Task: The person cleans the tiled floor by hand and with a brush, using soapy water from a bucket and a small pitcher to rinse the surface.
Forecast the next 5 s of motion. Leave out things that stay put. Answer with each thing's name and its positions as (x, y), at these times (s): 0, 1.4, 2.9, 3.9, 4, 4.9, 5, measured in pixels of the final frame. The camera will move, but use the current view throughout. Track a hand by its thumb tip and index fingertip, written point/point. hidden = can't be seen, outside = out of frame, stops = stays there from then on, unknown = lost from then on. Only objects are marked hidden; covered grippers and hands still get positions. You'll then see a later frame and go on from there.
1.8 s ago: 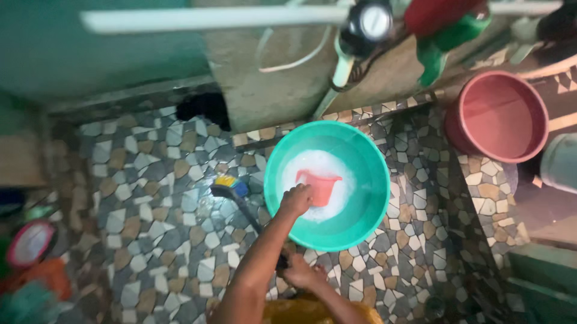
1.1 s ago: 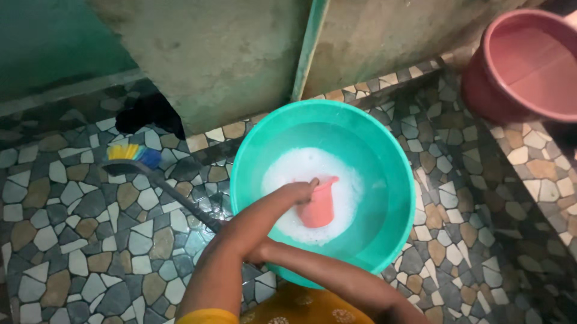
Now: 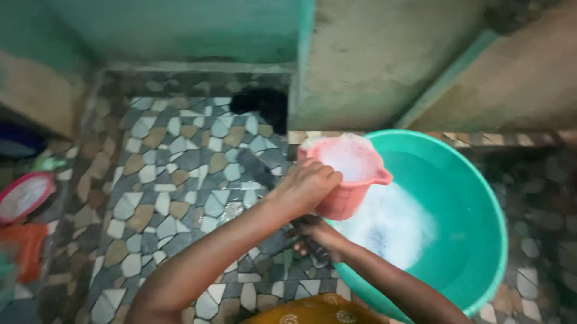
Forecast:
pink plastic pitcher: (345, 177) (79, 227) (87, 288) (79, 271) (85, 269) (108, 266) (113, 276)
long black scrub brush with yellow and blue bristles: (281, 202) (190, 249) (143, 222) (156, 178) (159, 211) (140, 145) (143, 151)
left hand: (329, 186)/(331, 183) (75, 261)/(83, 247) outside/(93, 310) (83, 310)/(84, 289) (91, 294)/(92, 273) (113, 312)/(110, 286) (120, 318)/(115, 294)
right hand: (298, 230)/(290, 222) (224, 273)/(224, 254) (166, 253)/(165, 236) (170, 201)/(182, 209) (179, 239)/(190, 232) (151, 160)/(158, 168) (150, 169)/(159, 170)

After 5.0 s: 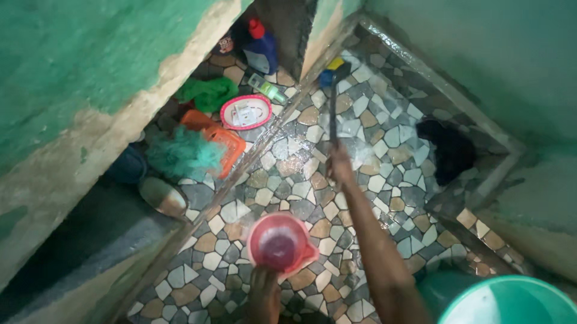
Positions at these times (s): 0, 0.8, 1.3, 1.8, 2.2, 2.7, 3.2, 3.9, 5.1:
pink plastic pitcher: (279, 244) (268, 228) (268, 238) (304, 251) (325, 256) (331, 263) (333, 262) (330, 251) (362, 175)
long black scrub brush with yellow and blue bristles: (334, 119) (263, 183) (307, 186) (375, 169) (393, 188) (380, 198) (414, 224) (340, 182) (320, 201)
left hand: (274, 286)/(281, 267) (266, 273)/(269, 256) (267, 284)/(271, 264) (294, 294)/(302, 281) (311, 296)/(321, 284) (318, 303)/(327, 292) (321, 300)/(329, 290) (317, 293)/(329, 277) (359, 200)/(362, 191)
right hand: (330, 142)/(331, 143) (304, 246)/(308, 235) (324, 239)/(323, 221) (374, 212)/(378, 196) (392, 235)/(407, 221) (390, 248)/(392, 244) (400, 261)/(412, 243) (362, 228)/(370, 215) (405, 195)/(407, 192)

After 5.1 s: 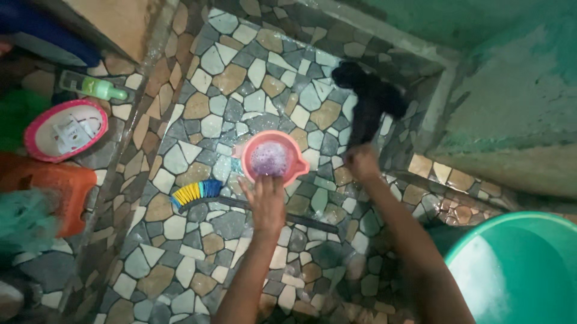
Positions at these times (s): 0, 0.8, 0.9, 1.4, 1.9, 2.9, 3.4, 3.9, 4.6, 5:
black cloth: (371, 101) (361, 132) (362, 133) (386, 233) outside hidden outside outside outside outside
left hand: (277, 192)/(277, 179) (285, 188)/(287, 181) (285, 189)/(286, 181) (320, 314)/(307, 294) outside unknown
right hand: (347, 161)/(347, 157) (374, 138)/(379, 133) (376, 140)/(387, 136) (421, 247)/(420, 250) outside unknown

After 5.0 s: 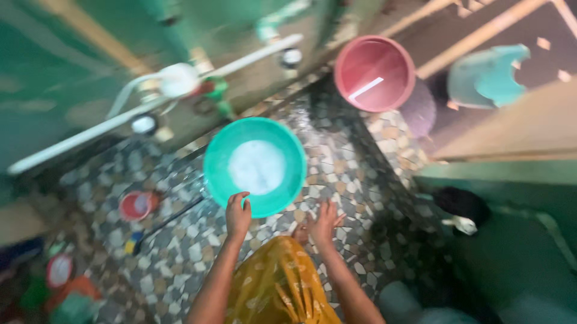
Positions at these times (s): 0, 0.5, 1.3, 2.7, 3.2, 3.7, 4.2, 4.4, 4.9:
pink plastic pitcher: (138, 205) (138, 205) (138, 205) (138, 205) (138, 205) (143, 206) (130, 193) (133, 185) (125, 191)
long black scrub brush with yellow and blue bristles: (170, 220) (170, 220) (170, 220) (170, 220) (173, 219) (170, 225) (188, 198) (190, 198) (178, 160)
left hand: (248, 201)/(247, 194) (132, 283)/(129, 278) outside (164, 254)/(160, 252) (136, 217)/(120, 216) (133, 213)/(134, 215) (143, 183)/(131, 188) (151, 176)/(137, 179) (116, 199)/(121, 198)
right hand: (307, 214)/(320, 199) (213, 237)/(215, 221) (161, 269)/(160, 259) (155, 228)/(152, 222) (185, 217)/(180, 211) (185, 233)/(182, 225) (173, 226)/(175, 222) (174, 227)/(174, 226) (173, 186)/(176, 187)

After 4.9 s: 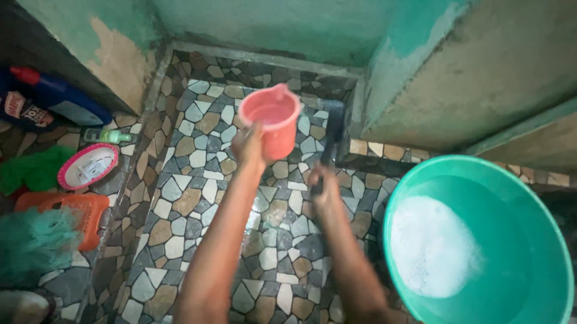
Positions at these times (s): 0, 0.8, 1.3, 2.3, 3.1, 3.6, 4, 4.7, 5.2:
pink plastic pitcher: (271, 121) (175, 173) (173, 150) (260, 138) (253, 136) (324, 105) (287, 132) (259, 140) (235, 139)
long black scrub brush with yellow and blue bristles: (328, 148) (310, 139) (293, 134) (298, 147) (303, 164) (310, 162) (325, 130) (306, 164) (299, 116)
left hand: (259, 119)/(260, 126) (167, 199)/(170, 209) (168, 176)/(169, 185) (246, 157)/(243, 165) (241, 152)/(242, 157) (340, 90)/(336, 91) (268, 140)/(269, 144) (237, 156)/(244, 165) (211, 156)/(219, 165)
right hand: (316, 171)/(318, 176) (306, 150)/(303, 158) (314, 154)/(312, 166) (305, 190)/(304, 194) (296, 209)/(298, 208) (304, 187)/(307, 176) (307, 173)/(308, 171) (295, 206)/(300, 201) (319, 154)/(322, 155)

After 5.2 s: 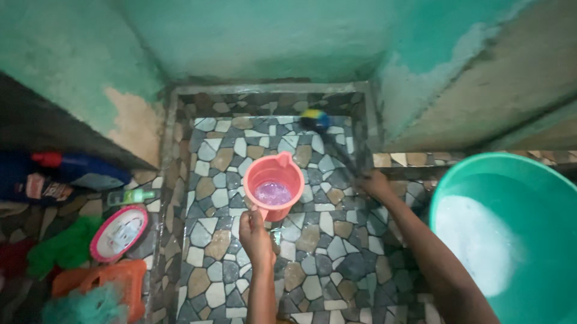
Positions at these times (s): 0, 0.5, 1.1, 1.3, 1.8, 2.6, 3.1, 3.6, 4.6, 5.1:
pink plastic pitcher: (274, 185) (252, 191) (277, 118) (276, 110) (236, 200) (211, 197) (226, 191) (253, 186) (243, 187) (184, 211)
long black scrub brush with yellow and blue bristles: (341, 155) (330, 158) (329, 145) (359, 139) (331, 135) (307, 122) (312, 118) (329, 121) (348, 177) (220, 153)
left hand: (255, 209)/(263, 215) (236, 217)/(247, 223) (310, 78)/(302, 82) (274, 94)/(271, 97) (243, 220)/(244, 211) (222, 222)/(227, 214) (239, 220)/(248, 215) (264, 213)/(272, 212) (252, 214)/(261, 214) (185, 245)/(191, 242)
right hand: (349, 180)/(352, 179) (343, 181)/(342, 181) (345, 164)/(346, 156) (377, 166)/(380, 161) (344, 151)/(346, 145) (319, 130)/(326, 122) (338, 129)/(345, 128) (352, 128)/(357, 126) (359, 192)/(356, 191) (234, 169)/(238, 173)

